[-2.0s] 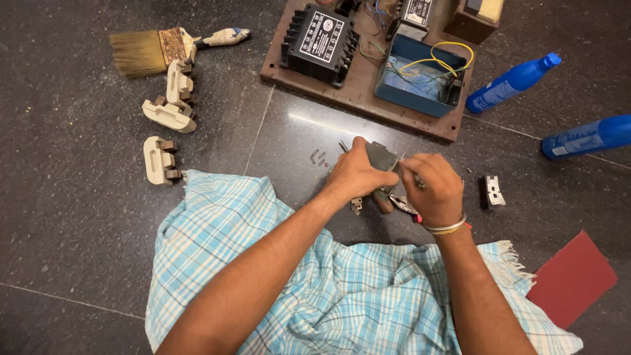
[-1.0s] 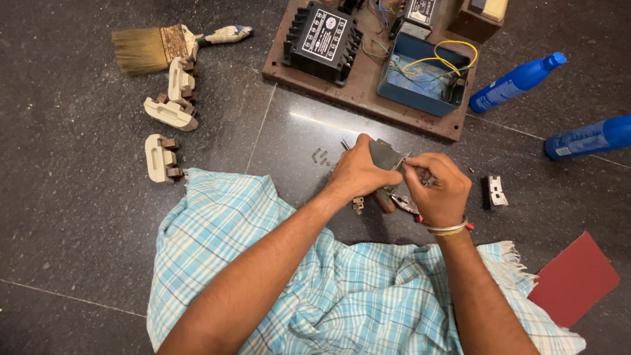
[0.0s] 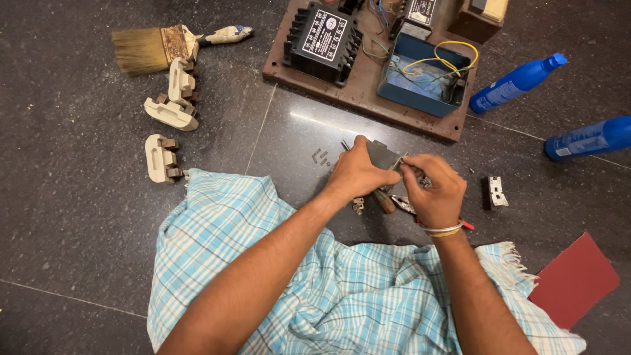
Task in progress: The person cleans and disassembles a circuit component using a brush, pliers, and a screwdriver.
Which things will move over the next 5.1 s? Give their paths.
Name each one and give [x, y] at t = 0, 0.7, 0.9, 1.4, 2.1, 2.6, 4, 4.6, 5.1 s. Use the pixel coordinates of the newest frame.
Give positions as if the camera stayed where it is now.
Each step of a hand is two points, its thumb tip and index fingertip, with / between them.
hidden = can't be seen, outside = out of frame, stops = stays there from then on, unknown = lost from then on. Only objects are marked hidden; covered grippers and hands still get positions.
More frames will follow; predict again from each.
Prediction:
grey contactor block with coil and green wire: [380, 159] [380, 157] [380, 157] [377, 158] [378, 158] [374, 146] [387, 163] [367, 145] [369, 147]
square metal base plate: [396, 165] [397, 166] [398, 164] [397, 167] [397, 167] [398, 143] [446, 158] [401, 163] [399, 155]
small metal screw: [402, 161] [401, 165] [408, 161] [430, 164] [463, 158] [472, 173] hidden [475, 173] [475, 173]
left hand: [394, 179]/[367, 150] [392, 179]/[367, 149] [394, 177]/[369, 148] [391, 177]/[367, 149] [391, 176]/[367, 148] [389, 145]/[379, 136] [371, 129]/[392, 151] [343, 119]/[365, 132] [346, 119]/[364, 133]
right hand: [402, 165]/[407, 157] [402, 170]/[406, 164] [413, 164]/[415, 157] [436, 168]/[443, 153] [468, 165]/[471, 159] [471, 186]/[471, 182] [467, 150]/[436, 136] [410, 165]/[402, 157] [417, 161]/[421, 154]

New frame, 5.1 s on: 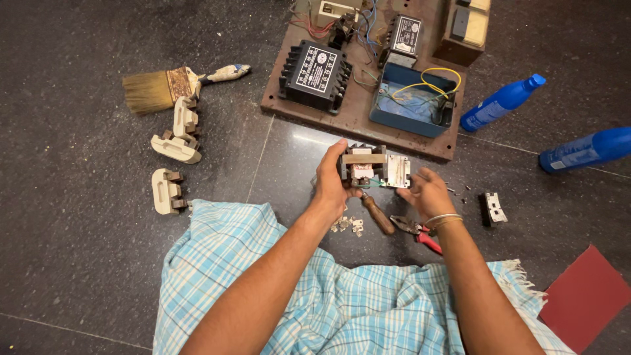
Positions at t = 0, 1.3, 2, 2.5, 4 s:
grey contactor block with coil and green wire: [364, 167] [390, 178] [393, 177] [394, 180] [381, 191]
left hand: [340, 142]/[358, 153] [370, 173]/[371, 157] [370, 179]/[369, 160] [373, 184]/[370, 159] [371, 162]/[376, 170]
right hand: [415, 177]/[419, 170] [385, 195]/[396, 153] [379, 201]/[404, 149] [380, 205]/[404, 150] [384, 190]/[387, 171]

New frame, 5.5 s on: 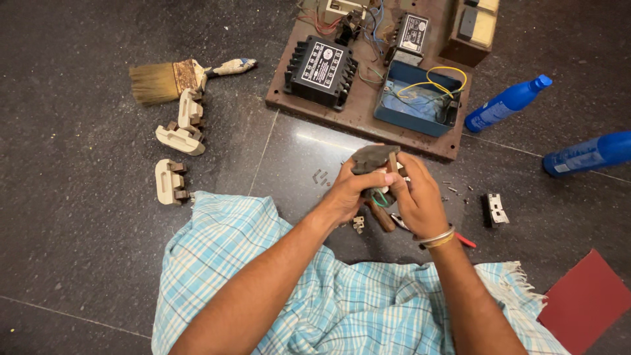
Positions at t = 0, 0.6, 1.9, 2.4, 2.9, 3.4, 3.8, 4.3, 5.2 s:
grey contactor block with coil and green wire: [377, 170] [370, 171] [371, 165] [277, 106] [245, 118] [264, 139] [302, 155] [328, 155] [286, 124]
wide paintbrush: [186, 77] [186, 77] [186, 77] [186, 77] [157, 76] [358, 119] [409, 138] [332, 316] [411, 194]
left hand: [385, 178]/[386, 155] [376, 168]/[379, 158] [372, 150]/[377, 149] [273, 85]/[276, 75] [223, 111]/[233, 97] [249, 142]/[266, 115] [301, 140]/[301, 135] [324, 144]/[351, 139] [276, 118]/[292, 104]
right hand: [392, 175]/[398, 153] [409, 165]/[401, 155] outside [312, 144]/[309, 130] [244, 90]/[232, 66] [516, 108]/[479, 110] outside/[594, 130] [590, 109]/[625, 111] [576, 146]/[552, 152]

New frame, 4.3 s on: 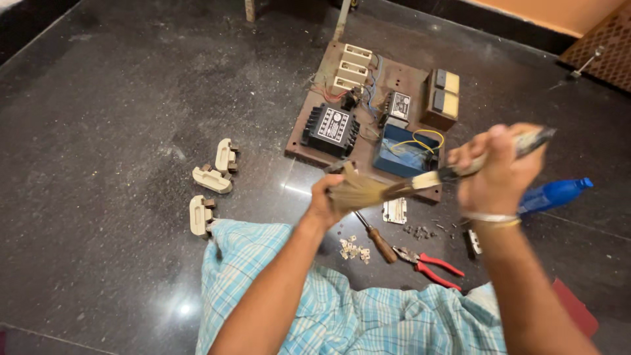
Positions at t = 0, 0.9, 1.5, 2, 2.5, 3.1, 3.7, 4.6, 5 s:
grey contactor block with coil and green wire: [340, 179] [308, 156] [309, 156] [331, 167] [317, 162] [325, 159] [340, 165] [335, 161] [331, 168]
wide paintbrush: [404, 188] [411, 195] [276, 171] stops
wooden-handled screwdriver: [375, 236] [375, 236] [375, 236] [364, 229] [390, 210] [386, 210] [369, 210] [369, 203] [416, 198]
left hand: [339, 170]/[357, 168] [302, 150]/[312, 142] [294, 147]/[304, 135] [322, 154]/[330, 146] [319, 155]/[312, 142] [343, 171]/[327, 142] [359, 176]/[333, 148] [355, 169]/[330, 145] [338, 161]/[330, 147]
right hand: [505, 130]/[521, 132] [509, 175]/[495, 181] [344, 175]/[347, 179] [366, 239]/[373, 235] [409, 228]/[396, 213] [401, 212]/[387, 216] [378, 223]/[374, 209] [381, 216]/[373, 202] [433, 205]/[419, 193]

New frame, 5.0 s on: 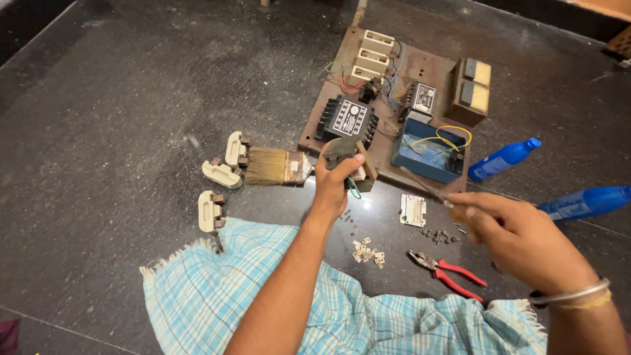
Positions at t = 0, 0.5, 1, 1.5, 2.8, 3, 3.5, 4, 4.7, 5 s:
grey contactor block with coil and green wire: [351, 166] [350, 162] [336, 150] [369, 176] [406, 215] [406, 210] [405, 212] [403, 211] [403, 205] [402, 201]
wooden-handled screwdriver: [449, 205] [415, 226] [363, 191] hidden [406, 156] stops
left hand: [360, 158]/[351, 142] [339, 150]/[347, 141] [314, 139]/[338, 128] [355, 155]/[378, 156] [411, 192]/[408, 198] [406, 182]/[410, 198] [414, 195]/[410, 204] [410, 195]/[409, 201] [402, 191]/[405, 194] [402, 187]/[406, 191]
right hand: [468, 212]/[451, 196] [419, 241]/[419, 217] [368, 202]/[368, 193] [400, 193]/[398, 183] [408, 231]/[403, 218] [429, 219]/[411, 216] [401, 228]/[402, 214] [398, 226]/[400, 214] [395, 223]/[404, 211] [393, 217]/[402, 208]

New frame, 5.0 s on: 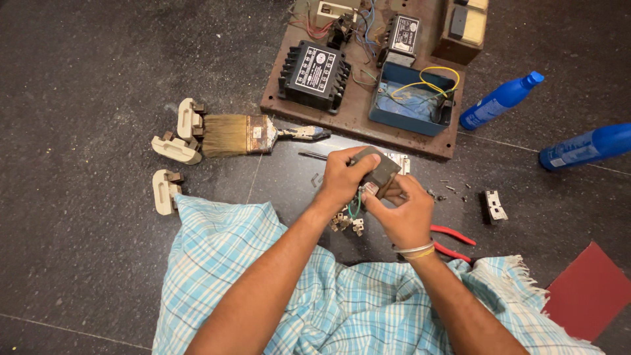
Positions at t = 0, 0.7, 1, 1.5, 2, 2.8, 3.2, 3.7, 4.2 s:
grey contactor block with coil and green wire: [377, 176] [374, 185] [376, 180] [367, 174] [359, 159] stops
red-handled pliers: [443, 239] [443, 239] [443, 239] [443, 239] [424, 233] [383, 256] [375, 258] [372, 240] [385, 245]
left hand: [376, 159]/[383, 162] [363, 153]/[389, 172] [374, 150]/[379, 158] [366, 151]/[376, 158] [349, 132]/[368, 140] [340, 136]/[352, 138] [345, 135]/[352, 137] [350, 135]/[351, 141] [337, 136]/[344, 138]
right hand: [367, 196]/[377, 184] [401, 183]/[403, 162] [391, 182]/[386, 168] [420, 217]/[427, 208] [440, 243]/[453, 224] [415, 249]/[416, 214] [410, 248]/[415, 208] [405, 229]/[410, 199] [408, 235]/[417, 203]

